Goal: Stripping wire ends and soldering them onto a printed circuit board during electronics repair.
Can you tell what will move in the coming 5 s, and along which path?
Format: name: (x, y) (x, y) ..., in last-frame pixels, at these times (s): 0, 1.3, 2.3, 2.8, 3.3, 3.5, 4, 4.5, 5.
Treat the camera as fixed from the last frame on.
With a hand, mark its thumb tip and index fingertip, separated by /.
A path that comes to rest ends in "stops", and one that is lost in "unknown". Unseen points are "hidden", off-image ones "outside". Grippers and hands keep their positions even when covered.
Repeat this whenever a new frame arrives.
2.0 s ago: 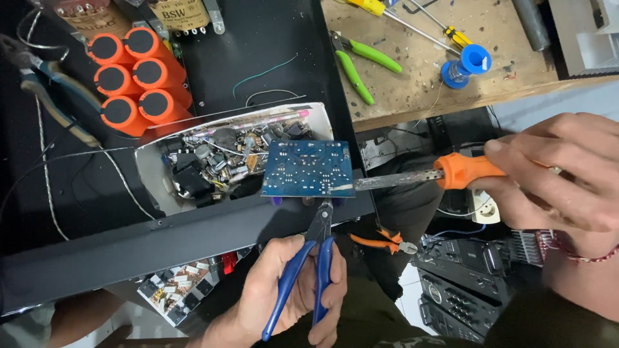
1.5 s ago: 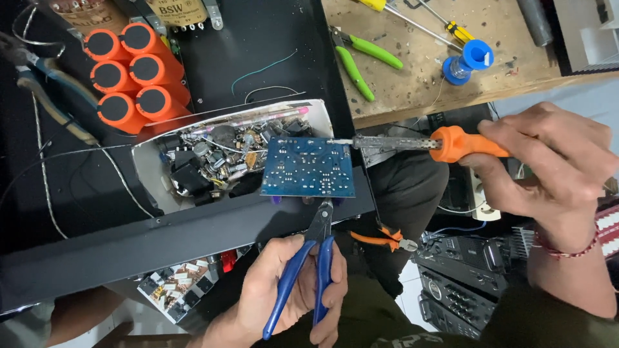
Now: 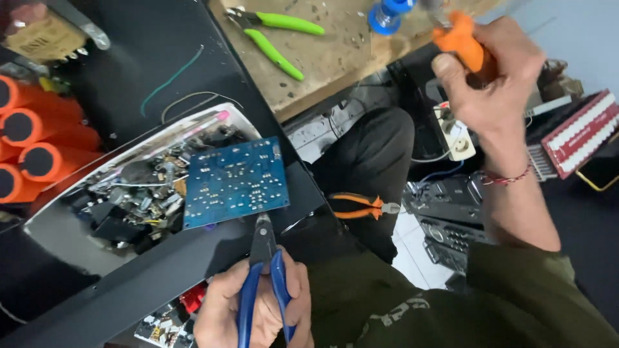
orange-handled soldering iron: (455, 34) hidden hidden (209, 50) (338, 11) outside outside (213, 47) (258, 101)
blue solder wire spool with yellow label: (390, 12) (266, 19) (238, 104) (31, 155) (165, 104) (152, 125) (148, 223) (156, 155) (193, 139)
right hand: (441, 61)/(457, 50) outside (176, 37)/(218, 66) (198, 171)/(209, 170) (278, 162)/(272, 161) (268, 143)/(231, 139) (199, 76)/(203, 107) (192, 166)/(197, 162) (243, 167)/(244, 160)

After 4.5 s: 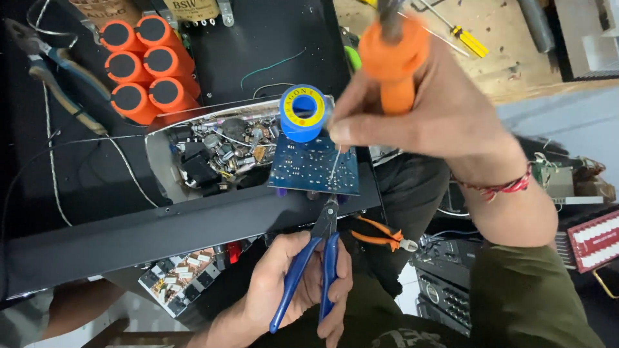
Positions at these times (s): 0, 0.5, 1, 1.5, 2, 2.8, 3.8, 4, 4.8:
orange-handled soldering iron: (394, 48) (372, 102) (348, 129) (362, 105) (466, 178) (469, 179) (457, 172) (458, 170) (458, 176)
right hand: (329, 129)/(333, 128) (338, 150)/(340, 145) (332, 164)/(344, 161) (351, 153)/(348, 135) (490, 189)/(473, 152) (497, 183)/(482, 152) (482, 174)/(475, 142) (483, 172)/(477, 140) (486, 182)/(478, 147)

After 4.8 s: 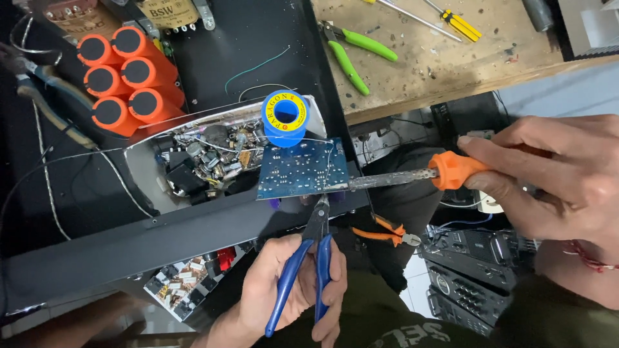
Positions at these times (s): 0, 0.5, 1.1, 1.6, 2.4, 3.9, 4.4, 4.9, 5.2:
right hand: (476, 176)/(465, 140) (479, 179)/(466, 142) (500, 195)/(468, 164) (500, 200)/(484, 174) (501, 203)/(474, 160) (484, 182)/(480, 159) (485, 195)/(473, 147) (485, 196)/(480, 168) (499, 200)/(475, 165)

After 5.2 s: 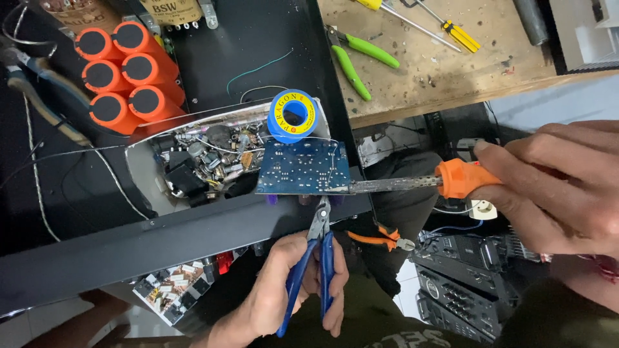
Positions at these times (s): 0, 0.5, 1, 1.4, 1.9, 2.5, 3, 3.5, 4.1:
orange-handled soldering iron: (453, 179) (455, 175) (455, 179) (452, 185) (447, 185) (447, 194) (457, 187) (454, 198) (449, 197)
left hand: (309, 235)/(336, 286) (309, 235)/(336, 284) (308, 233)/(336, 283) (312, 238)/(338, 280) (318, 244)/(336, 277) stops
right hand: (505, 208)/(483, 174) (495, 195)/(487, 159) (486, 193)/(487, 157) (482, 191)/(471, 155) (476, 193)/(463, 158) (472, 212)/(468, 164) (495, 205)/(477, 155) (497, 226)/(484, 180) (493, 226)/(476, 179)

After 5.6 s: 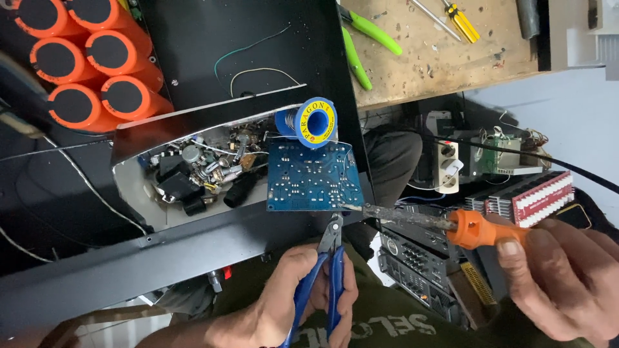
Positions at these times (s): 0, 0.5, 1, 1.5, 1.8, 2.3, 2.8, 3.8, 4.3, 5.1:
orange-handled soldering iron: (464, 229) (476, 225) (476, 202) (467, 188) (488, 164) (401, 95) (399, 105) (341, 138) (372, 136) (474, 198)
right hand: (517, 250)/(499, 243) (510, 248)/(510, 234) (513, 214)/(515, 200) (502, 209)/(498, 202) (500, 176)/(525, 155) (353, 145)/(354, 123) (345, 160)/(349, 146) (345, 165)/(380, 172) (365, 161)/(384, 164) (504, 221)/(484, 168)

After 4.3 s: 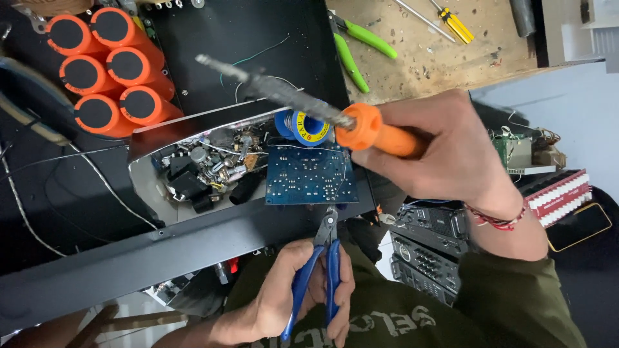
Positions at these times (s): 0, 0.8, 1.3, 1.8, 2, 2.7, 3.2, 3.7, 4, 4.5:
orange-handled soldering iron: (359, 128) (463, 186) (460, 178) (458, 178) (457, 175) (460, 176) (455, 181) (454, 180) (454, 181) (453, 190)
right hand: (354, 151)/(372, 154) (493, 207)/(471, 156) (491, 194)/(472, 148) (490, 196)/(470, 148) (489, 198)/(470, 146) (493, 197)/(473, 144) (488, 200)/(468, 150) (491, 200)/(470, 148) (509, 210)/(470, 156) (491, 218)/(475, 169)

